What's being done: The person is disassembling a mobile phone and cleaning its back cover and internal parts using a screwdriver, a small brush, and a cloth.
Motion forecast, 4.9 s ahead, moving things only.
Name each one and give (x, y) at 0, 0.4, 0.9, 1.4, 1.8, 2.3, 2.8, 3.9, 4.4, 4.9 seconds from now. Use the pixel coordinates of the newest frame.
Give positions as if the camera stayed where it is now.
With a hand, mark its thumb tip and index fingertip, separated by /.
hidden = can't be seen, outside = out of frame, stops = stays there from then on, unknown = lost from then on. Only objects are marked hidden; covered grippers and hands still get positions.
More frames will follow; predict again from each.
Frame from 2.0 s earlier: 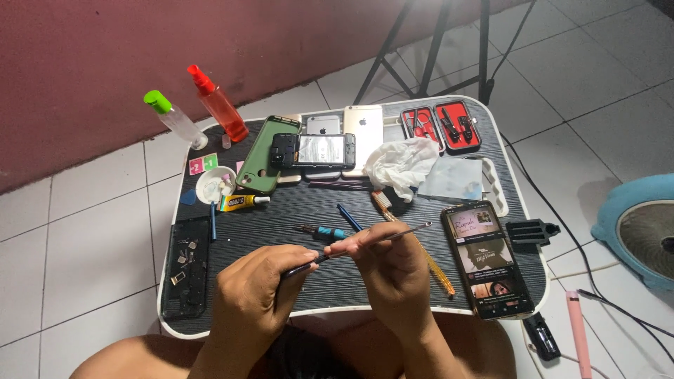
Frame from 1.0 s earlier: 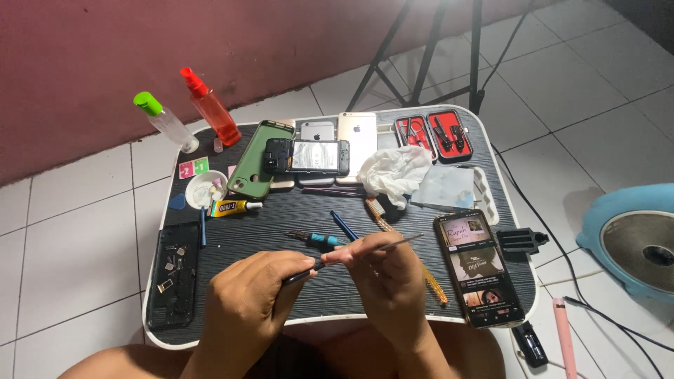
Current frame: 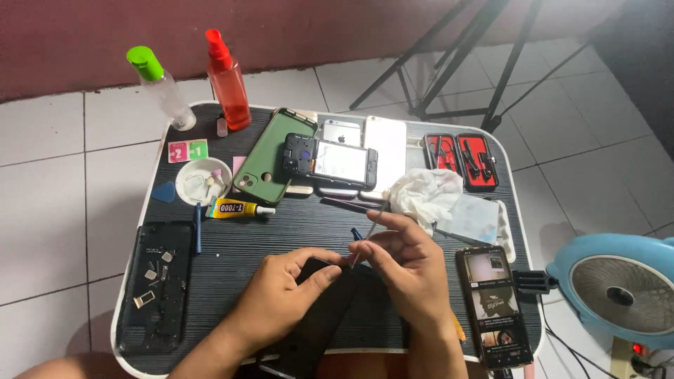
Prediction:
thin metal pry tool: (369, 234) (376, 226) (370, 227) (367, 232) (366, 220) (377, 218) (374, 219) (370, 220) (375, 218) (377, 222)
right hand: (365, 250)/(369, 214) (362, 249)/(371, 231) (364, 250)/(363, 224) (364, 248)/(363, 230) (358, 249)/(354, 227) (366, 240)/(365, 225) (364, 244)/(363, 224) (355, 251)/(360, 234) (363, 247)/(365, 230) (357, 251)/(370, 241)

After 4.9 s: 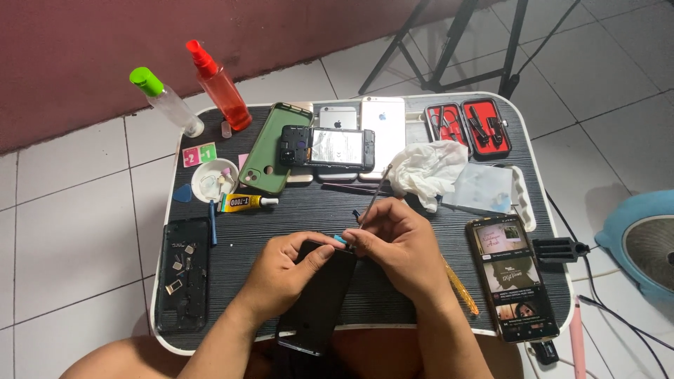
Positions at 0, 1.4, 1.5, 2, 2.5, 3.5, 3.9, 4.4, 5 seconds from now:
black phone back cover: (318, 299) (316, 300) (315, 310) (307, 321) (257, 314) outside (195, 351) (195, 363) (256, 288)
thin metal pry tool: (370, 204) (373, 216) (389, 216) (411, 265) outside outside outside outside (385, 281)
left hand: (329, 253)/(338, 252) (325, 255)/(334, 251) (327, 269)/(334, 259) (330, 326)/(324, 308) (196, 272)/(199, 238) (150, 339)/(243, 378) (141, 334)/(248, 328) (212, 377)/(273, 327) (285, 291)/(307, 262)
right hand: (351, 236)/(365, 225) (360, 226)/(361, 213) (375, 218)/(369, 208) (405, 273)/(411, 260) outside outside outside (397, 376)/(388, 362) (371, 279)/(366, 272)

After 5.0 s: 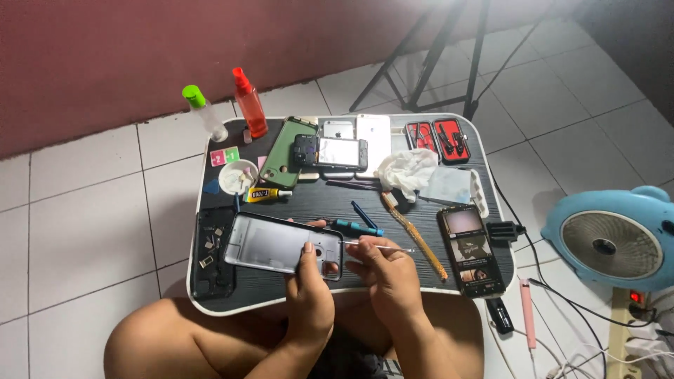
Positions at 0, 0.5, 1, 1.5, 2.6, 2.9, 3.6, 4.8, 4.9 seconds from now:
black phone back cover: (284, 247) (284, 247) (285, 229) (279, 244) (331, 297) (315, 300) (317, 313) (308, 322) (312, 323)
thin metal pry tool: (379, 246) (378, 240) (405, 222) (381, 242) stops
orange toothbrush: (414, 235) (414, 235) (414, 235) (406, 227) (362, 277) (374, 264) (346, 287) (370, 294) (358, 291)
left hand: (307, 249)/(321, 230) (307, 249)/(310, 232) (302, 239)/(315, 245) (280, 246)/(303, 240) (298, 275)/(333, 305) (278, 278)/(333, 284) (288, 281)/(343, 287) (293, 271)/(338, 282) (295, 270)/(342, 286)
right hand: (368, 246)/(364, 242) (361, 238)/(355, 248) (393, 233)/(404, 231) (407, 234)/(416, 234) (364, 298)/(347, 260) (379, 271)/(363, 252) (364, 311)/(341, 277) (377, 311)/(362, 282) (367, 305)/(349, 275)

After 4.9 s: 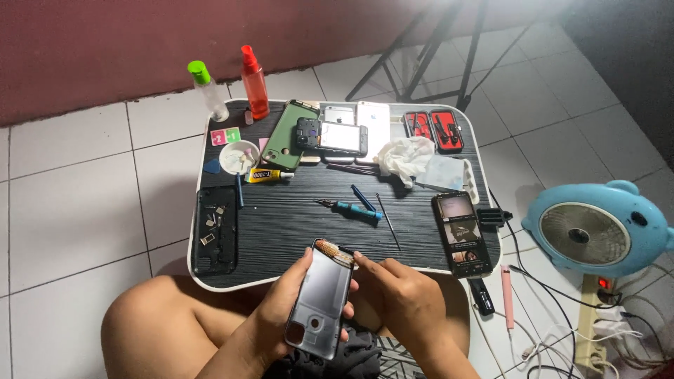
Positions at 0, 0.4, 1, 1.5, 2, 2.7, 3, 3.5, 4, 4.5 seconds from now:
black phone back cover: (320, 299) (315, 298) (323, 298) (325, 289) (319, 250) (329, 253) (324, 257) (302, 258) (253, 270) (243, 269)
orange toothbrush: (364, 270) (372, 269) (370, 268) (367, 261) (409, 256) (377, 267) (383, 259) (393, 238) (412, 228) (395, 231)
left hand: (304, 249)/(348, 265) (301, 249)/(342, 255) (311, 253)/(354, 266) (309, 248)/(353, 263) (323, 272)/(337, 224) (327, 278)/(341, 224) (327, 277)/(340, 229) (304, 281)/(316, 229) (250, 257)/(258, 236) (237, 256)/(258, 240)
right hand: (372, 284)/(356, 254) (376, 287)/(366, 259) (378, 292)/(364, 258) (375, 282)/(359, 251) (416, 285)/(412, 253) (383, 297)/(373, 275) (383, 287)/(374, 265) (400, 269)/(398, 242) (418, 250)/(419, 223) (374, 262)/(380, 235)

